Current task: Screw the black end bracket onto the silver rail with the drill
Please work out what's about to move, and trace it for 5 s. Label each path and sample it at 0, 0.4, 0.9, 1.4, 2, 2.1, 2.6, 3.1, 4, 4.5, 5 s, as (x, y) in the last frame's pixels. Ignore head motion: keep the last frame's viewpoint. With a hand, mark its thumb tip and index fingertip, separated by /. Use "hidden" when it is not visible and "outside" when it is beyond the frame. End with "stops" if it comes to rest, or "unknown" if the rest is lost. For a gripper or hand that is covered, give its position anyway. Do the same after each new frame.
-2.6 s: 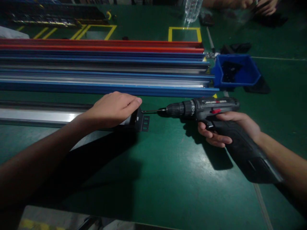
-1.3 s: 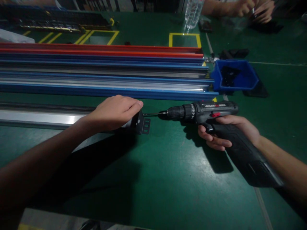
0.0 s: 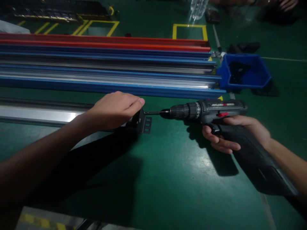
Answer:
black cordless drill: (218, 112) (219, 111) (220, 112) (225, 115) (225, 115) (225, 115) (225, 115) (225, 115) (223, 113) stops
left hand: (143, 103)/(137, 113) (142, 104)/(137, 112) (144, 102)/(140, 110) (142, 103)/(141, 108) (141, 105)/(142, 107) (141, 106)/(142, 107) (141, 105)/(143, 106) (143, 102)/(142, 109) stops
right hand: (225, 119)/(209, 130) (226, 120)/(209, 131) (225, 124)/(209, 132) (225, 130)/(211, 139) (226, 130)/(214, 140) (227, 131)/(214, 140) (225, 130)/(214, 140) (224, 130)/(213, 139) (224, 126)/(210, 136) stops

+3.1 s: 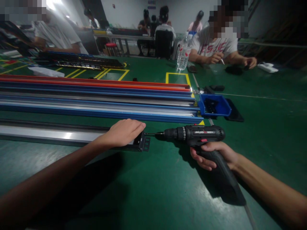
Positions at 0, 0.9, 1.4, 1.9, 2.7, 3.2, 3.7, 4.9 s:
right hand: (202, 147)/(195, 154) (202, 144)/(194, 152) (203, 145)/(194, 152) (203, 144)/(193, 151) (202, 143)/(193, 150) stops

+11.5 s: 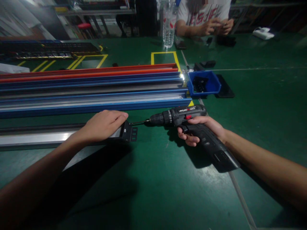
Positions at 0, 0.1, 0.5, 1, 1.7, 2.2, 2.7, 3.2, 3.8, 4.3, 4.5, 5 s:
left hand: (128, 116)/(127, 121) (128, 116)/(128, 121) (128, 116)/(128, 121) (128, 115)/(126, 123) (128, 116)/(126, 123) (129, 116)/(126, 122) (128, 116)/(125, 124) (127, 116)/(126, 122) (128, 116)/(124, 124) (128, 116)/(125, 123) (127, 116)/(125, 123) (126, 116)/(122, 125)

